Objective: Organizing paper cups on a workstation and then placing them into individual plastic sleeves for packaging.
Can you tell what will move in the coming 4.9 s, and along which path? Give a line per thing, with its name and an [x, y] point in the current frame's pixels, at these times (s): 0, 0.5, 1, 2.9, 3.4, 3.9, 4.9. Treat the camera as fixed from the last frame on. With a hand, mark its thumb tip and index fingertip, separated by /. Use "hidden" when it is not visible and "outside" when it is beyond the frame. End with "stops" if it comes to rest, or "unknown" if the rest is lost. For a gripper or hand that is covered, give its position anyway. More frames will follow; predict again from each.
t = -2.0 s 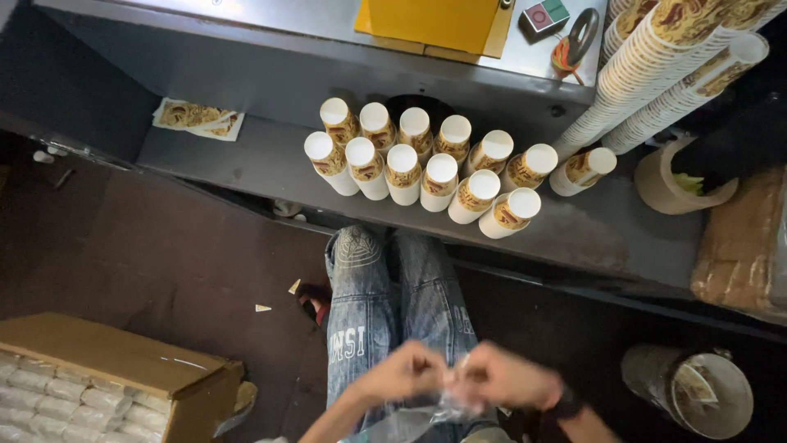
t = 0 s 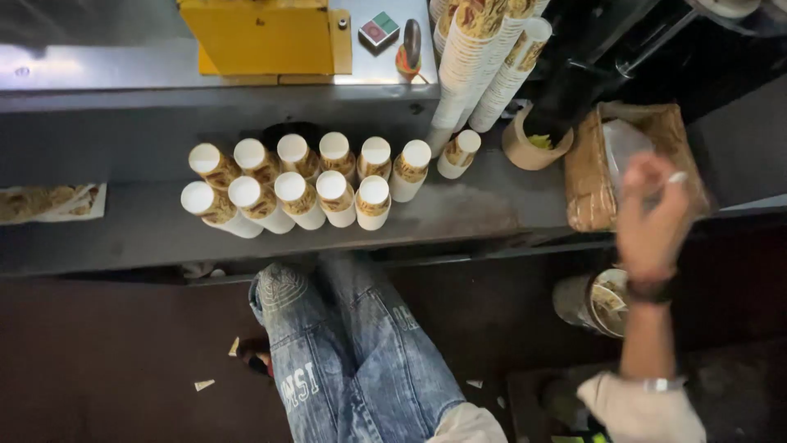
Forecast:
bundle of clear plastic sleeves: [625, 150] [628, 158] [698, 174] hidden hidden [280, 338] [280, 391]
right hand: [614, 171]/[621, 166] [634, 179]/[632, 176] [724, 190]/[703, 201] unknown

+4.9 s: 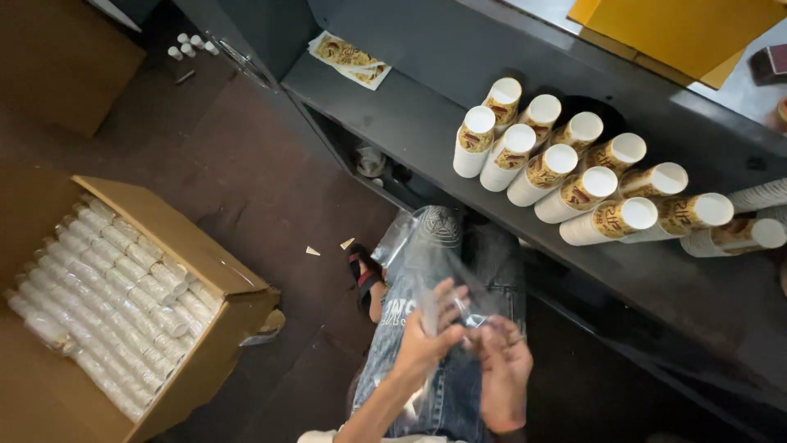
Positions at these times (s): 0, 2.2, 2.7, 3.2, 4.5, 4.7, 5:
short stack of paper cups: [607, 221] [607, 221] [607, 221] [607, 221] [471, 413] [458, 402] [461, 396]
bundle of clear plastic sleeves: [424, 322] [470, 299] [461, 299] [468, 317] [487, 311] [462, 343] [452, 328]
clear plastic sleeve: [467, 308] hidden [473, 309] [479, 366] [478, 397] [454, 403] [459, 395]
left hand: [460, 325]/[451, 283] [492, 324]/[496, 291] [488, 319]/[491, 321] [491, 339]/[493, 347] [503, 344]/[504, 337] [479, 372]/[476, 358] [473, 359]/[479, 346]

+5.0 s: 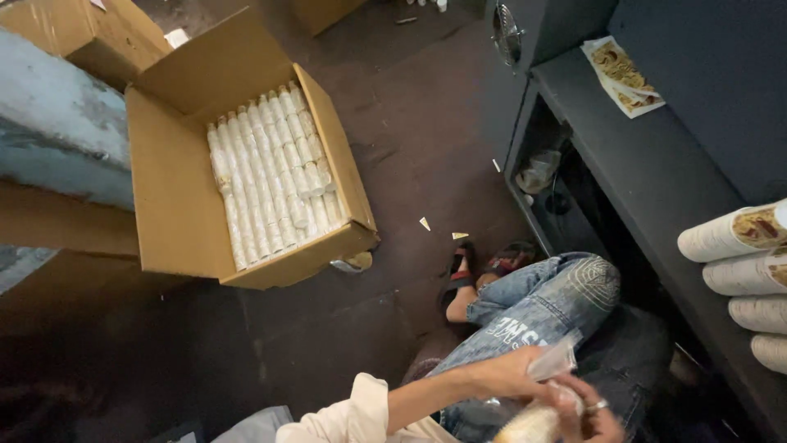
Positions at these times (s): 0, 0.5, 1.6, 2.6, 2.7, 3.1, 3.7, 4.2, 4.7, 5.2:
short stack of paper cups: [535, 422] [265, 140] stops
bundle of clear plastic sleeves: [553, 359] [359, 294] [579, 389] [559, 359] [555, 365] [569, 383] [538, 354] [543, 363] [531, 333] [540, 419]
clear plastic sleeve: [537, 420] [266, 141] stops
clear plastic sleeve: hidden hidden hidden hidden hidden hidden [601, 374] [575, 402] [558, 409] [515, 431]
left hand: [565, 400]/[566, 392] [363, 261]/[369, 244] outside/[606, 343] [556, 367]/[571, 373] [564, 380]/[566, 388] [568, 395]/[579, 383] [569, 372]/[581, 357] [538, 372]/[563, 362] [554, 372]/[555, 369] [540, 435]/[561, 435]
right hand: [565, 399]/[561, 384] [591, 379]/[580, 357] [583, 397]/[598, 369] [619, 431]/[606, 373] [589, 384]/[593, 363] [600, 404]/[594, 412] [593, 388]/[587, 394] [582, 396]/[573, 392] [616, 400]/[595, 386] [535, 437]/[527, 418]

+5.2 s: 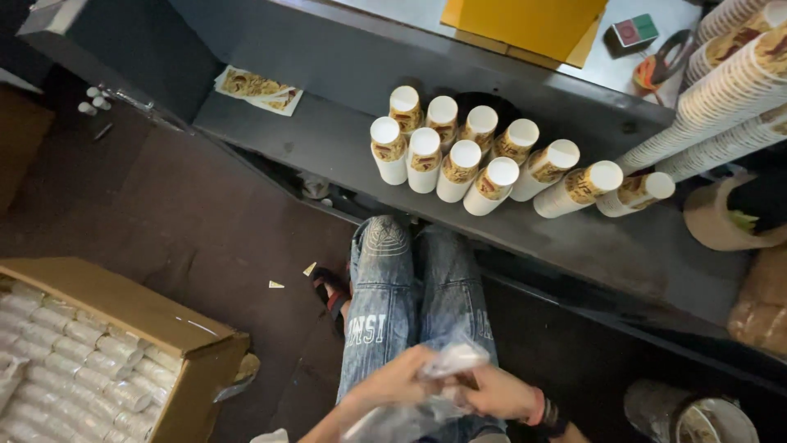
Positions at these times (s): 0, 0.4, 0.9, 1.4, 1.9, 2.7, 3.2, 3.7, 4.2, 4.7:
short stack of paper cups: [491, 186] [491, 186] [473, 224] [485, 210] [487, 223] [376, 405] [368, 414] outside outside hidden
bundle of clear plastic sleeves: [437, 369] [435, 231] [428, 238] [421, 206] [451, 227] [417, 303] [385, 340] outside [368, 340] [390, 318]
clear plastic sleeve: [412, 412] [491, 234] [461, 228] [475, 212] [479, 221] [362, 416] [362, 416] outside outside hidden
clear plastic sleeve: hidden hidden hidden hidden hidden hidden hidden hidden [403, 320] [430, 355]
left hand: [445, 382]/[458, 365] [481, 222]/[483, 217] [456, 220]/[455, 219] [456, 217]/[451, 211] [480, 227]/[462, 207] [440, 326]/[443, 328] [410, 343]/[423, 324] [160, 442]/[171, 409] [415, 350]/[409, 311] [415, 316]/[427, 323]
right hand: [445, 385]/[433, 375] [529, 206]/[528, 199] [508, 220]/[509, 203] [475, 237]/[489, 216] [522, 211]/[522, 208] [474, 356]/[434, 341] [432, 307]/[421, 304] [414, 310]/[405, 303] [426, 321]/[431, 333] [463, 327]/[445, 335]

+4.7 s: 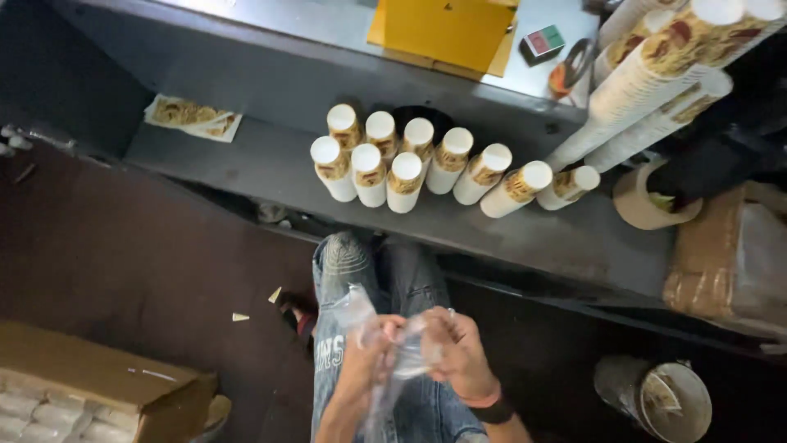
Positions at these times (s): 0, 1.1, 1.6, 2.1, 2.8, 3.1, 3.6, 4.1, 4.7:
short stack of paper cups: [516, 190] [516, 190] [444, 335] [381, 409] hidden hidden hidden hidden hidden
bundle of clear plastic sleeves: [363, 326] [473, 234] [415, 298] [357, 356] outside [375, 326] [375, 335] [371, 323] [415, 367]
clear plastic sleeve: [406, 357] [516, 239] [442, 340] [384, 401] hidden hidden hidden hidden hidden
clear plastic sleeve: hidden hidden hidden hidden hidden hidden [415, 317] [406, 345] [417, 403]
left hand: [387, 320]/[400, 326] [529, 226]/[529, 218] [445, 288]/[448, 290] [379, 374]/[390, 370] [217, 431]/[210, 413] [378, 332]/[351, 288] [403, 322]/[410, 330] [409, 322]/[407, 314] [433, 385]/[430, 386]
right hand: [433, 324]/[417, 334] [546, 198]/[545, 199] [469, 293]/[464, 293] [424, 328]/[406, 345] [406, 324]/[411, 367] [424, 324]/[409, 356] [435, 302]/[429, 318] [427, 307]/[415, 298] [449, 379]/[448, 378]

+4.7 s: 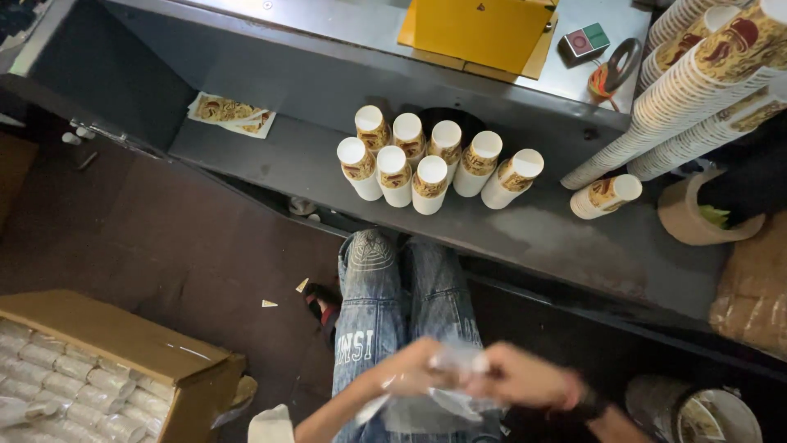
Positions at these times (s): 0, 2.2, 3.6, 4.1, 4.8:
small stack of paper cups: [605, 197] [689, 196] hidden hidden hidden
tall stack of paper cups: [679, 98] [679, 98] [599, 113] [610, 122] [636, 204]
bundle of clear plastic sleeves: [437, 369] hidden [395, 348] stops
right hand: [471, 386]/[470, 384] [644, 198]/[700, 178] [513, 188]/[543, 163] [519, 182]/[552, 146] [582, 229]/[613, 200]

